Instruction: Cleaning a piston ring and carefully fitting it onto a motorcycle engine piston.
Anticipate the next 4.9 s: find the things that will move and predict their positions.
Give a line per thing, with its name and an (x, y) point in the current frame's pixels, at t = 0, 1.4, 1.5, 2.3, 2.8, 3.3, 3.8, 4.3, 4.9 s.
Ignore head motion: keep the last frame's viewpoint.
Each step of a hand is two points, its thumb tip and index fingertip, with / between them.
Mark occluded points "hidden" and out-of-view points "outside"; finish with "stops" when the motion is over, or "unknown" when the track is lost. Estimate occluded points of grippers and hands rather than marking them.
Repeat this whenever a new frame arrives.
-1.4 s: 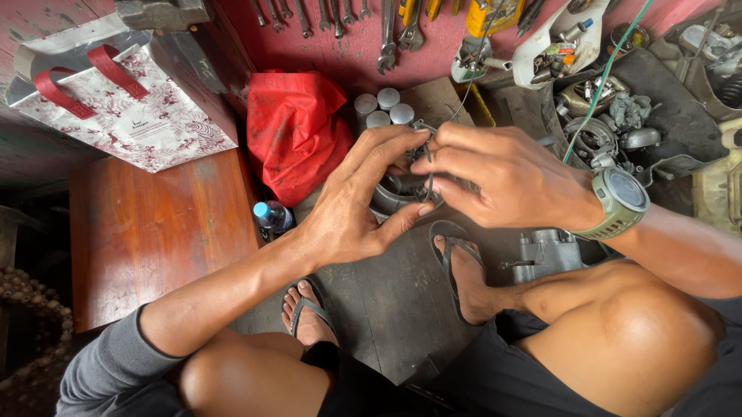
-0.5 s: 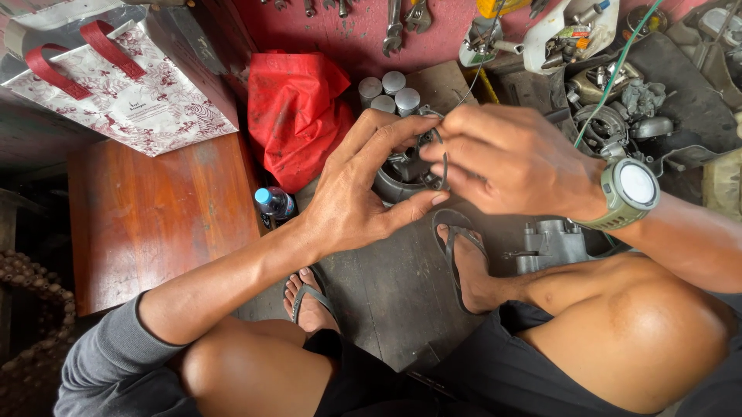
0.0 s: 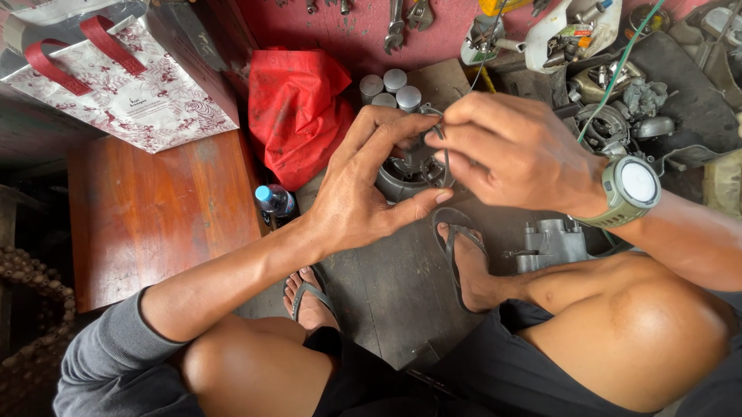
thin metal piston ring: (439, 159) (428, 150) (426, 147) (417, 145) (407, 150) (399, 149) (402, 151) stops
small black cleaning brush: (420, 156) (412, 143) (410, 153) (405, 159) (420, 133) (414, 143) (416, 133) stops
left hand: (450, 194)/(432, 121) (439, 186)/(411, 124) (439, 179)/(412, 127) (429, 175)/(409, 126) (398, 154)/(403, 126) (384, 149)/(396, 126) (390, 148)/(401, 129) stops
right hand: (435, 146)/(444, 142) (436, 139)/(439, 134) (432, 137)/(441, 143) (423, 151)/(432, 148) (436, 127)/(436, 121) (430, 140)/(429, 134) (434, 125)/(434, 118) (424, 145)/(421, 141) (422, 135)/(420, 132)

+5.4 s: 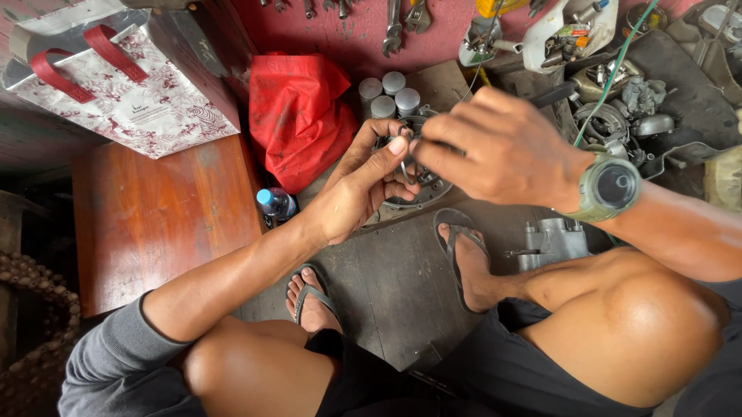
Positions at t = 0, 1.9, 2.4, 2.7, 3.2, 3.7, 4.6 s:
thin metal piston ring: (408, 156) (341, 142) (339, 152) (340, 151) (348, 160) (381, 169) (419, 114)
left hand: (400, 146)/(405, 140) (320, 120)/(331, 130) (314, 131)/(329, 128) (314, 130)/(332, 128) (327, 138)/(344, 138) (380, 158)/(387, 154) (424, 131)/(417, 102)

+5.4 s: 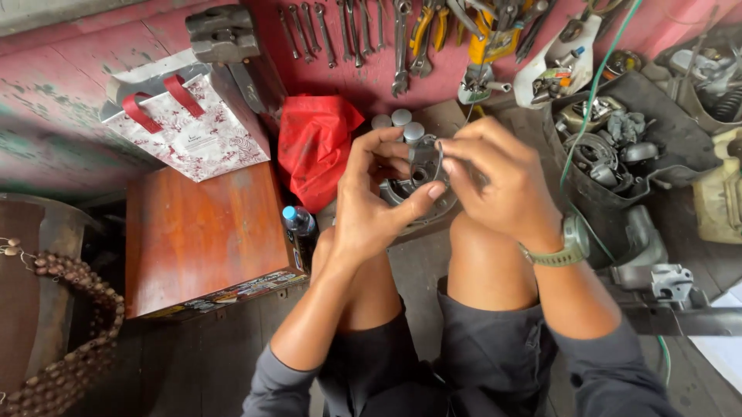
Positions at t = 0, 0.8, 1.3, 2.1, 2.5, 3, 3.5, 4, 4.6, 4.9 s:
left hand: (441, 190)/(395, 132) (426, 178)/(397, 148) (430, 178)/(405, 147) (433, 186)/(406, 141) (433, 188)/(405, 146) stops

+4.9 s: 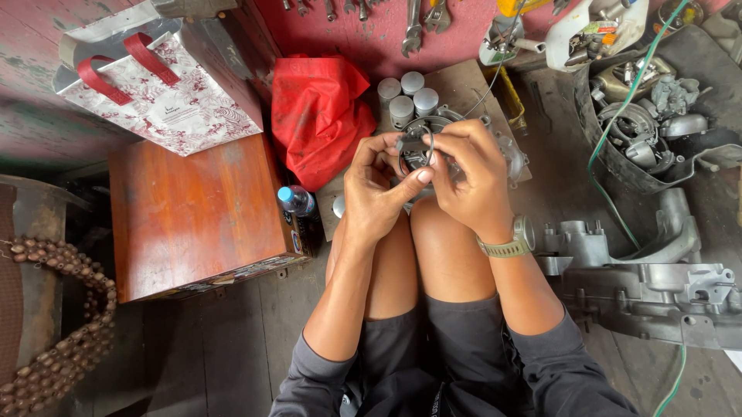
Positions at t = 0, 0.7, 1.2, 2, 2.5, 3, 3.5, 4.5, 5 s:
thin metal piston ring: (416, 151) (416, 150) (417, 151) (417, 151) (428, 155) (445, 165) (438, 162) (445, 153) (443, 152)
small black cleaning brush: hidden (407, 152) (407, 151) (407, 152) (423, 149) (444, 157) (430, 154) (430, 145) (429, 146)
left hand: (428, 173)/(399, 137) (428, 173)/(399, 138) (430, 175)/(401, 139) (430, 174)/(401, 139) (440, 179)/(410, 140) (457, 191)/(428, 149) (449, 187)/(422, 142) (449, 180)/(426, 131) (448, 179)/(426, 129)
right hand: (434, 146)/(422, 138) (417, 160)/(415, 146) (420, 152)/(417, 145) (423, 150)/(417, 143) (439, 148)/(434, 142) (462, 161)/(457, 153) (447, 162)/(440, 149) (445, 151)/(437, 138) (444, 151)/(435, 140)

